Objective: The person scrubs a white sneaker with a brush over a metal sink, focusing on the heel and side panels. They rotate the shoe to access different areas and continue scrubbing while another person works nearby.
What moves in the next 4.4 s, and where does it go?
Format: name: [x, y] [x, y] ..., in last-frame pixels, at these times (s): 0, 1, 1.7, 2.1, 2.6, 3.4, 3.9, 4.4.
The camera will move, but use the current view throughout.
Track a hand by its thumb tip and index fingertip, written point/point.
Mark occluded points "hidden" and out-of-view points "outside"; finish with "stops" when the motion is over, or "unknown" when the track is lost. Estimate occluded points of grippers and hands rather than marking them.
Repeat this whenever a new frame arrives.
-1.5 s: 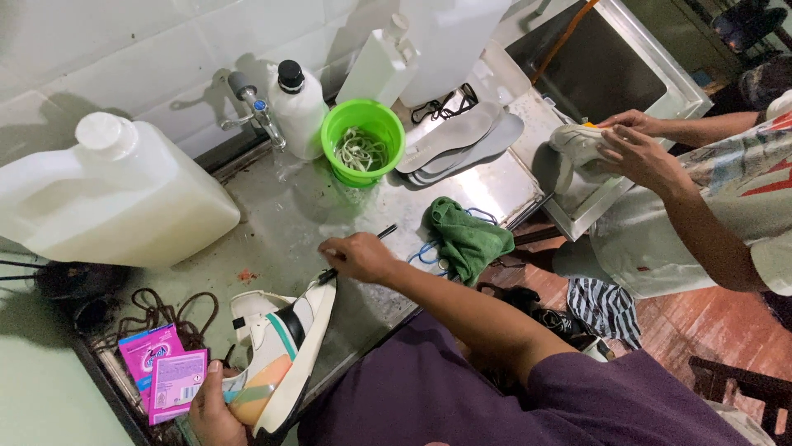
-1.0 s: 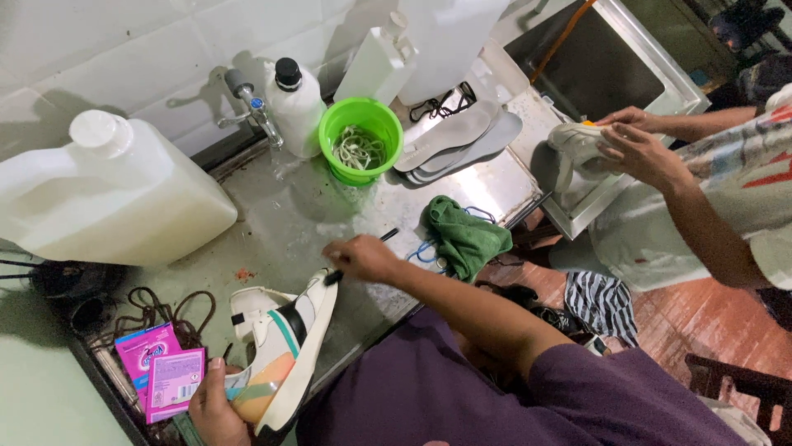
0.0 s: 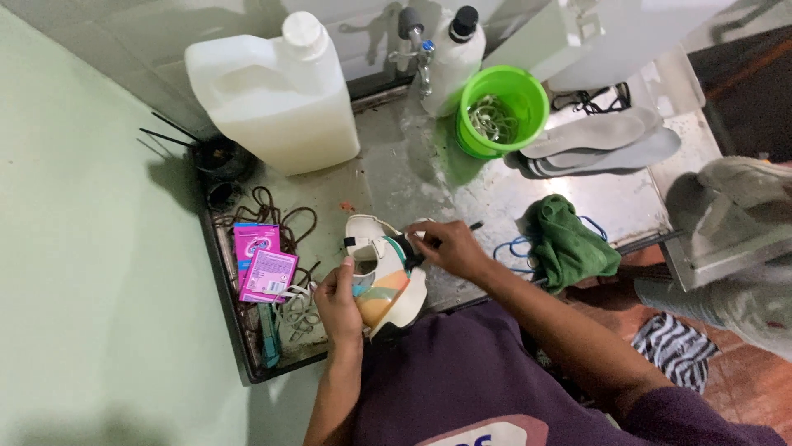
white sneaker with orange and teal panels: [385, 275] [391, 277] [381, 274] [377, 266] [366, 245] stops
thin black scrubbing brush: [443, 244] [446, 251] [452, 231] [452, 229] [442, 228] [442, 227] [441, 214] [436, 211]
left hand: [351, 259]/[361, 287] [357, 255]/[367, 279] [316, 265]/[341, 265] [319, 272]/[335, 260] [334, 274]/[343, 246] [334, 272]/[351, 248] stops
right hand: [414, 240]/[407, 233] [416, 247]/[411, 239] [418, 220]/[413, 215] [421, 214]/[417, 207] [411, 211]/[407, 204] [410, 213]/[405, 206] [414, 194]/[412, 190] [411, 190]/[410, 184]

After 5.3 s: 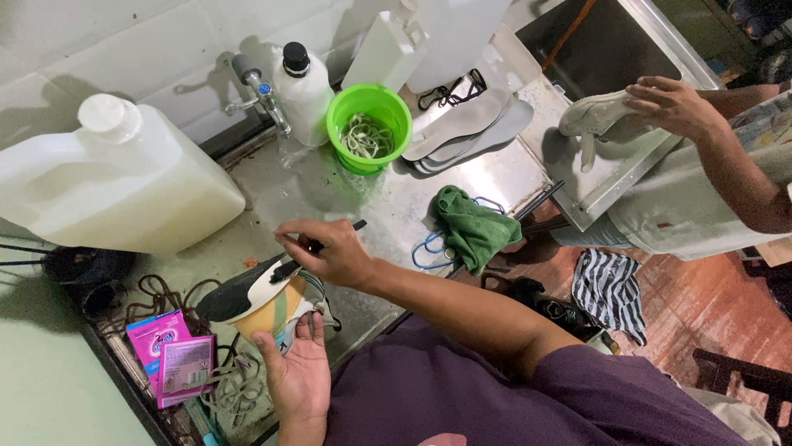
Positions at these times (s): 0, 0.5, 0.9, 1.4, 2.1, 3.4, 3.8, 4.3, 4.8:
white sneaker with orange and teal panels: [267, 300] [268, 298] [271, 299] [266, 303] [269, 304] [283, 317] [286, 335] stops
thin black scrubbing brush: [318, 249] [341, 236] [350, 237] [354, 232] [355, 228] [350, 254] [331, 275] [349, 251] [347, 243]
left hand: [254, 338]/[266, 305] [245, 341]/[259, 311] [249, 340]/[271, 316] [245, 344]/[264, 318] [252, 340]/[269, 320] [218, 349]/[243, 329] [223, 339]/[245, 333] [246, 330]/[255, 352] [240, 337]/[246, 359]
right hand: [280, 243]/[277, 236] [309, 226]/[304, 219] [321, 228]/[312, 221] [326, 217]/[319, 213] [327, 216]/[319, 211] [320, 247]/[313, 242] [294, 262]/[286, 256] [317, 261]/[305, 257] [318, 251]/[312, 248]

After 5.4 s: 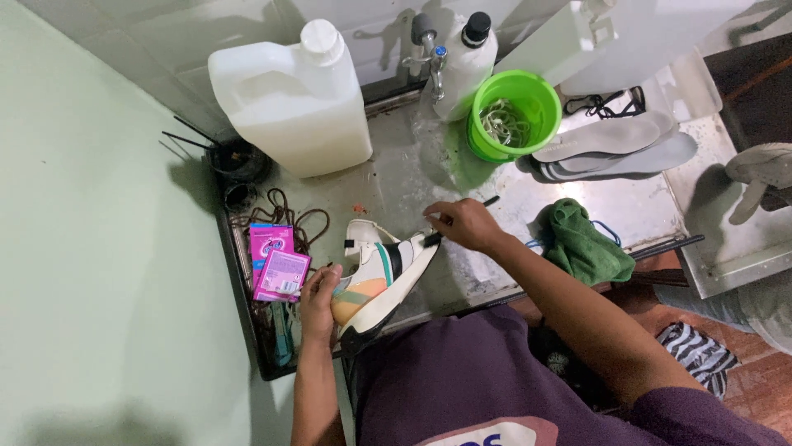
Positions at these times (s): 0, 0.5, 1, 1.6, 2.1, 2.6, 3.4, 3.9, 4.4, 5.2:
thin black scrubbing brush: [459, 221] [473, 220] [473, 226] [472, 234] [489, 231] [467, 237] [476, 220] [483, 220] [471, 233] [462, 276]
left hand: [340, 266]/[340, 289] [339, 275]/[334, 293] [331, 283]/[329, 300] [321, 278]/[328, 300] [326, 263]/[332, 287] [323, 269]/[330, 291] [322, 270]/[333, 290] [319, 270]/[332, 291] stops
right hand: [432, 220]/[426, 213] [449, 211]/[444, 204] [449, 215]/[445, 211] [450, 218]/[446, 212] [459, 220]/[455, 214] [438, 227]/[433, 221] [451, 210]/[447, 204] [456, 209]/[454, 204] [454, 209]/[451, 211] [463, 266]/[455, 281]

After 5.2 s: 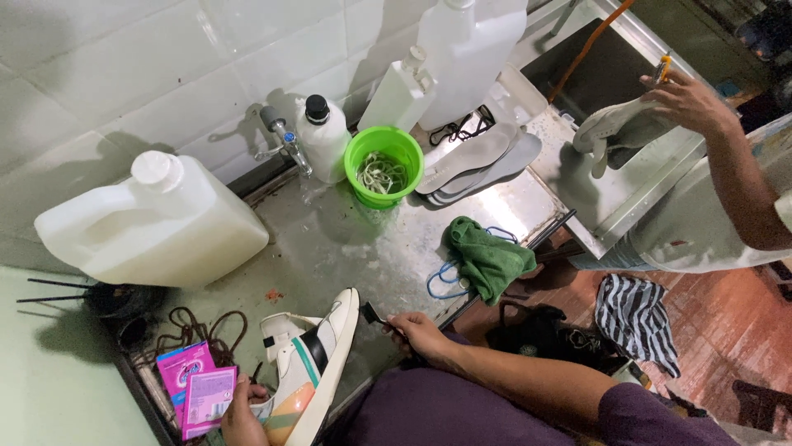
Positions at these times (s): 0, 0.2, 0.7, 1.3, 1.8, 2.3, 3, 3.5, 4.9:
white sneaker with orange and teal panels: [308, 363] [313, 357] [315, 360] [320, 364] [309, 375] [314, 370] [314, 371] [316, 377] [312, 369]
thin black scrubbing brush: [390, 326] [389, 306] [384, 277] [383, 266] [363, 296] [370, 271] [384, 260] [378, 273] [365, 281]
right hand: [388, 316]/[385, 334] [387, 294]/[388, 315] [348, 293]/[379, 292] [359, 273]/[381, 274] [338, 316]/[358, 311] [348, 279]/[367, 279] [360, 266]/[379, 269] [355, 275]/[369, 281] [341, 286]/[354, 290]

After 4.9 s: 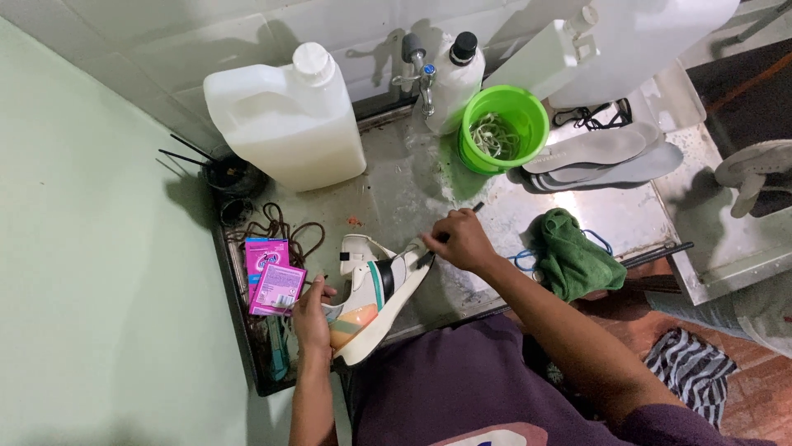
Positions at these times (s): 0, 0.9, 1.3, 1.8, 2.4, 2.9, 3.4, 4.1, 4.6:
white sneaker with orange and teal panels: [376, 297] [381, 290] [407, 284] [402, 277] [411, 282] [386, 269] [387, 268] [376, 284] [374, 286]
thin black scrubbing brush: [447, 237] [477, 234] [499, 220] [458, 243] [465, 228] [444, 229] [454, 236] [442, 242] [436, 241]
left hand: [320, 280]/[336, 294] [321, 279]/[337, 297] [375, 291]/[393, 278] [394, 301]/[394, 275] [439, 305]/[419, 289] [416, 273]/[391, 249] [414, 273]/[396, 252] [419, 282]/[403, 264] [416, 281]/[404, 271]
right hand: [423, 233]/[433, 241] [467, 214]/[474, 229] [501, 217]/[487, 218] [452, 244]/[446, 253] [455, 232]/[449, 231] [431, 226]/[423, 231] [442, 234]/[436, 237] [430, 241]/[423, 248] [423, 243]/[417, 246]

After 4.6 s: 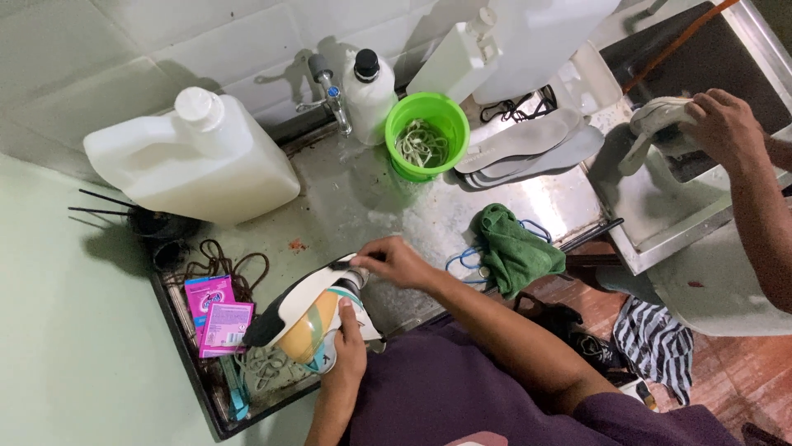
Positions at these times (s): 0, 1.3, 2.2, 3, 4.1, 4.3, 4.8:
white sneaker with orange and teal panels: [309, 315] [313, 318] [326, 325] [319, 309] [320, 327] stops
thin black scrubbing brush: [368, 260] [376, 243] [378, 252] [378, 249] [365, 270] [359, 270] [372, 261]
left hand: [350, 304]/[341, 293] [361, 307]/[358, 300] [386, 283]/[364, 310] [376, 292]/[362, 296] [375, 289]/[368, 313] [387, 309]/[377, 317] [384, 306]/[377, 325]
right hand: [353, 264]/[351, 266] [364, 243]/[366, 251] [364, 251]/[366, 254] [354, 251]/[359, 250] [349, 267]/[350, 266] [339, 272]/[338, 271] [354, 259]/[355, 259]

